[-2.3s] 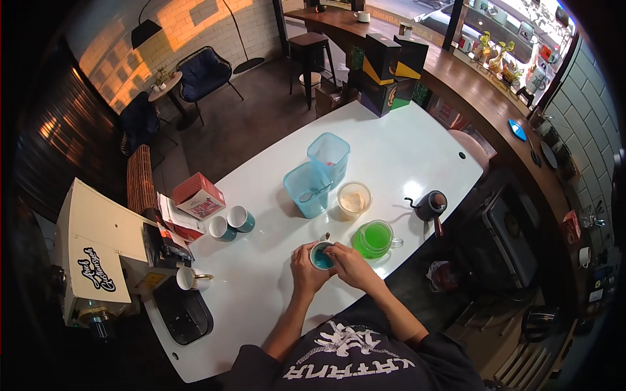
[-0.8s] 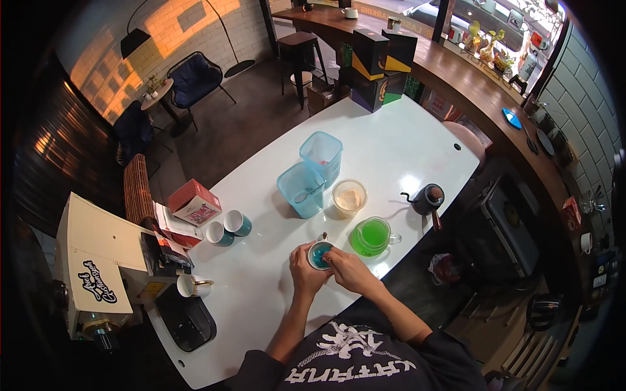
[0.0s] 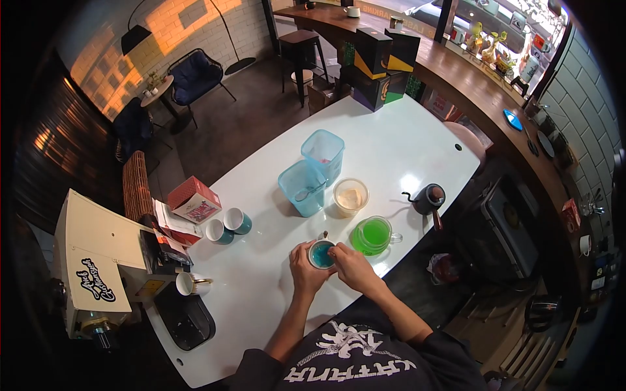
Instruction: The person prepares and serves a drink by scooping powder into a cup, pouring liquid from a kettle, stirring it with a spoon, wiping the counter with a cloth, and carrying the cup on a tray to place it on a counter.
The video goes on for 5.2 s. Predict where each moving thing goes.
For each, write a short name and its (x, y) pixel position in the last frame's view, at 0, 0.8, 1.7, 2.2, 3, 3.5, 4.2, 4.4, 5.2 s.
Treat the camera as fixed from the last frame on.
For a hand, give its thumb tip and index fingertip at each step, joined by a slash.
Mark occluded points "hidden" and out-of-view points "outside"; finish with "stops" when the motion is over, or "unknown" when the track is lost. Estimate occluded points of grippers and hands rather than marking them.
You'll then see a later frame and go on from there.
metal spoon: (328, 254) (327, 251) (335, 253) (407, 232) (383, 239) stops
left hand: (338, 263)/(314, 243) (337, 264)/(315, 243) (337, 262)/(315, 244) (339, 262)/(315, 244) (339, 262)/(315, 245) (339, 262)/(315, 244) (339, 261)/(316, 244) (344, 260)/(316, 241) (358, 272)/(338, 256)
right hand: (334, 265)/(332, 254) (335, 259)/(331, 250) (350, 259)/(343, 253) (433, 233)/(424, 234) (388, 240)/(388, 239) (387, 240)/(389, 236) (412, 234)/(414, 236) (408, 247)/(406, 253) unknown

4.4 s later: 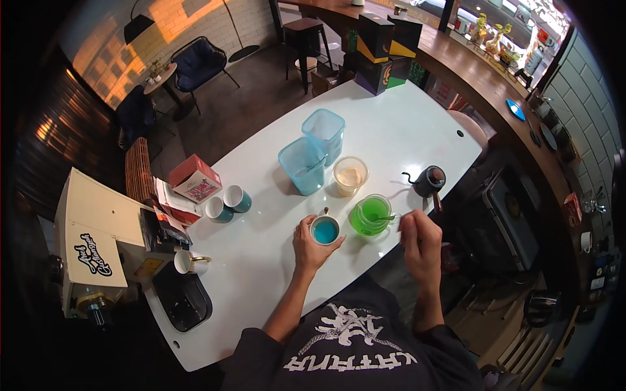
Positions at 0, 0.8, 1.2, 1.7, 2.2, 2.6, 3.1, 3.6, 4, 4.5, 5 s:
white cup with gold handle and blue drink: (325, 231) (327, 231) (326, 230) (326, 230) (326, 230) (326, 230) (326, 230) (326, 230) (326, 230) (323, 230) (277, 317)
round dark serving tray: hidden hidden outside outside outside outside (414, 358) (304, 341) (284, 330) (295, 320) (269, 350)
left hand: (342, 238)/(315, 218) (356, 249)/(336, 232) (436, 337)/(440, 327) outside/(424, 389) outside (428, 388)/(420, 387) (372, 354)/(378, 356) (254, 346)/(270, 340) (243, 358)/(256, 345) (265, 369)/(271, 350) outside/(260, 376)

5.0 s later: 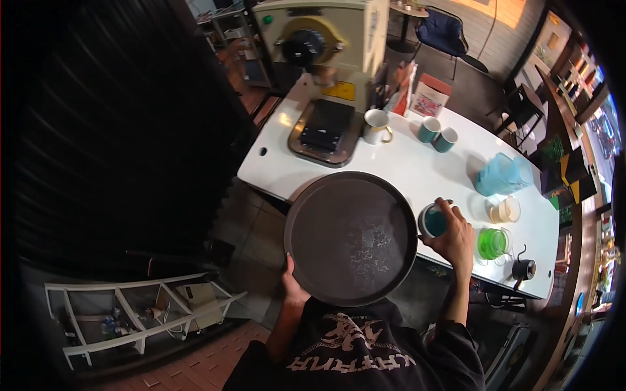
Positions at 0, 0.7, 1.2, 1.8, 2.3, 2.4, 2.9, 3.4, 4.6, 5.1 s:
white cup with gold handle and blue drink: (434, 221) (243, 210) (219, 157) (201, 118) (229, 85) (237, 77) (274, 45) (310, 30) (387, 13) (405, 11)
round dark serving tray: (350, 239) (249, 217) (214, 160) (194, 115) (222, 80) (231, 71) (271, 39) (308, 24) (386, 7) (403, 6)
left hand: (287, 256)/(308, 247) (208, 242)/(223, 230) (175, 181)/(189, 173) (171, 124)/(182, 122) (205, 81)/(214, 83) (215, 71)/(223, 73) (261, 34)/(266, 38) (301, 20)/(304, 24) (377, 4)/(378, 9) (391, 2)/(390, 7)
right hand: (426, 237)/(439, 200) (249, 228)/(235, 192) (211, 140)/(215, 114) (224, 103)/(225, 110) (252, 81)/(249, 89) (260, 74)/(256, 82) (291, 49)/(285, 56) (322, 33)/(315, 38) (401, 16)/(395, 18) (423, 14)/(419, 16)

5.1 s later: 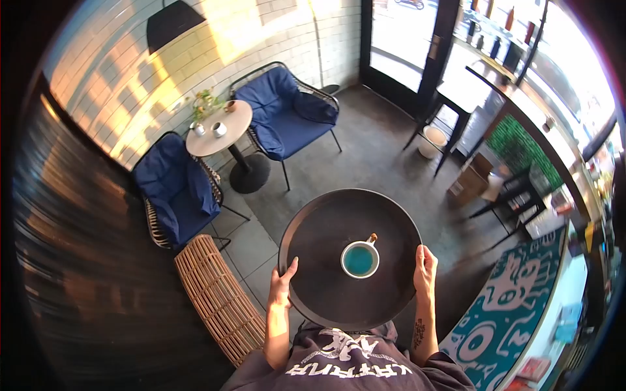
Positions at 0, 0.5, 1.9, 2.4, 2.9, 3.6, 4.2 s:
white cup with gold handle and blue drink: (360, 259) (326, 197) (238, 107) (235, 101) (223, 103) (239, 92) (352, 120)
round dark serving tray: (350, 258) (318, 197) (234, 108) (231, 104) (218, 106) (236, 92) (352, 117)
left hand: (296, 260)/(289, 257) (266, 224)/(269, 220) (213, 123)/(211, 127) (207, 114)/(212, 120) (197, 114)/(202, 121) (214, 94)/(217, 99) (332, 97)/(335, 105)
right hand: (420, 245)/(418, 260) (373, 165)/(379, 180) (264, 85)/(268, 91) (258, 84)/(259, 90) (246, 88)/(245, 94) (266, 83)/(265, 90) (384, 141)/(379, 145)

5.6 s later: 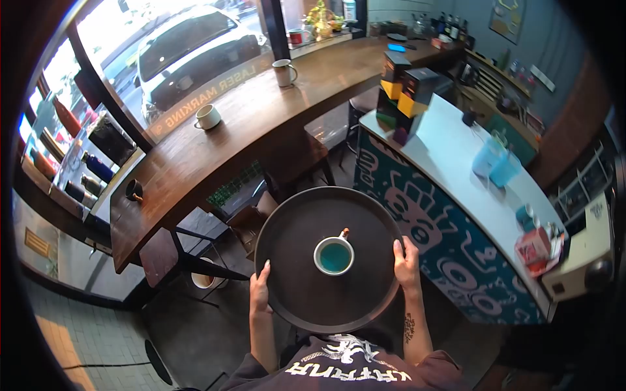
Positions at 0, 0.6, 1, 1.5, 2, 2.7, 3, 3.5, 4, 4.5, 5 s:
white cup with gold handle and blue drink: (334, 255) (273, 139) (263, 126) (273, 117) (276, 112) (276, 107) (273, 96) (275, 74) (285, 77) stops
round dark serving tray: (329, 260) (270, 148) (261, 134) (271, 125) (275, 120) (274, 115) stops
tall white and brown mug: (284, 72) (284, 72) (284, 72) (283, 72) (302, 64) (313, 54) (313, 54) (313, 54) (313, 54) (313, 54) (319, 62)
left hand: (266, 263)/(274, 260) (225, 168)/(229, 168) (223, 161)/(224, 162) (237, 146)/(235, 148) (237, 139)/(242, 139) (240, 136)/(244, 135) (240, 140)/(244, 139) (238, 136)/(243, 134) (234, 134)/(243, 130) (238, 138)/(243, 136) (241, 131)/(241, 133)
right hand: (398, 239)/(394, 244) (316, 117)/(323, 123) (299, 103)/(308, 105) (278, 79)/(281, 65) (301, 72)/(303, 60) (291, 69)/(292, 46) (288, 106)/(261, 92) (280, 83)/(270, 66) (285, 86)/(285, 70) (315, 53)/(324, 47) (322, 66)/(325, 69)

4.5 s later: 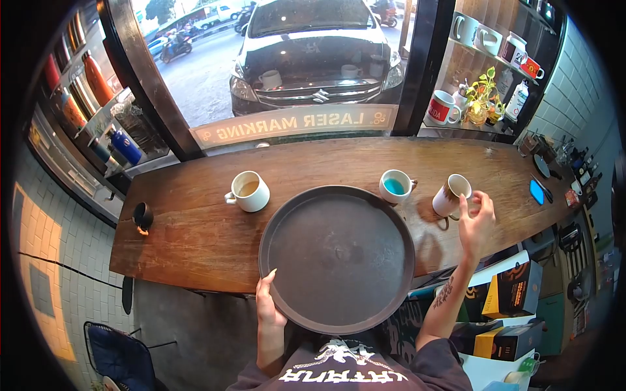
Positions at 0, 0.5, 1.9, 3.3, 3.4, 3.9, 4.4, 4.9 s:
round dark serving tray: (336, 259) (338, 262) (196, 363) (209, 352) (210, 351) (211, 348) (210, 346) (183, 375)
tall white and brown mug: (451, 195) (451, 195) (181, 360) (210, 274) (215, 272) (207, 265) (195, 277) (149, 361)
left hand: (270, 274)/(280, 265) (275, 272)/(279, 264) (182, 387)/(183, 381) (196, 370)/(207, 377) (197, 370)/(207, 376) (199, 368)/(210, 374) (203, 368)/(213, 371) outside
right hand: (456, 197)/(473, 188) (451, 206)/(451, 210) (188, 369)/(199, 372) (211, 274)/(212, 278) (216, 271)/(216, 274) (206, 272)/(209, 269) (196, 277)/(198, 282) (150, 364)/(155, 364)

